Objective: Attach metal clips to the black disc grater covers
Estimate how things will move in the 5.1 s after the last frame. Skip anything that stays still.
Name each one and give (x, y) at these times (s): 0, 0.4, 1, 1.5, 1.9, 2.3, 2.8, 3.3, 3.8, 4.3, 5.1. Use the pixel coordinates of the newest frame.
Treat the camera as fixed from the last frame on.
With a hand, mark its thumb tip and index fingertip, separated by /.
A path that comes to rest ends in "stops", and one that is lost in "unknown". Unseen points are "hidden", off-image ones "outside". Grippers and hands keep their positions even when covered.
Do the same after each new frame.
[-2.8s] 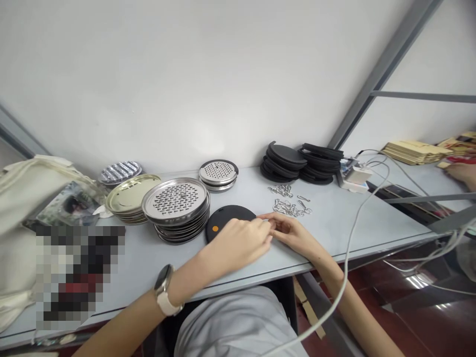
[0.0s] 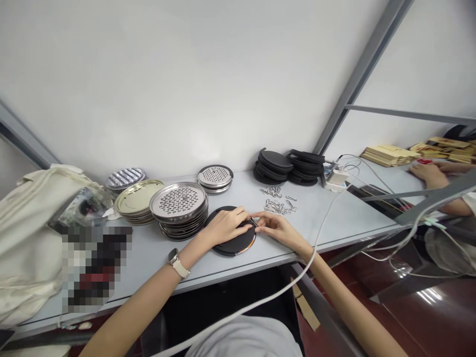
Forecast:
right hand: (256, 229)/(250, 218) (256, 228)/(249, 218) (256, 229)/(253, 221) (257, 228)/(255, 224) (259, 222)/(257, 224) (259, 222)/(256, 224) (263, 216)/(261, 218) (263, 217)/(259, 218) (258, 221)/(256, 222) (259, 223)/(250, 218) (255, 225)/(251, 221)

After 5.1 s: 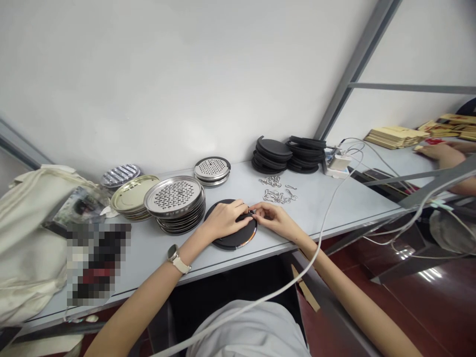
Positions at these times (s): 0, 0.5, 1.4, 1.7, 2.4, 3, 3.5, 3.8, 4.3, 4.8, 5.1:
right hand: (254, 216)/(249, 212) (254, 216)/(249, 212) (255, 215)/(249, 212) (256, 213)/(248, 210) (255, 216)/(249, 212) (255, 216)/(248, 211) (259, 211)/(251, 206) (259, 208)/(259, 211) (259, 209)/(262, 213) (257, 212)/(258, 214) (257, 212)/(258, 215)

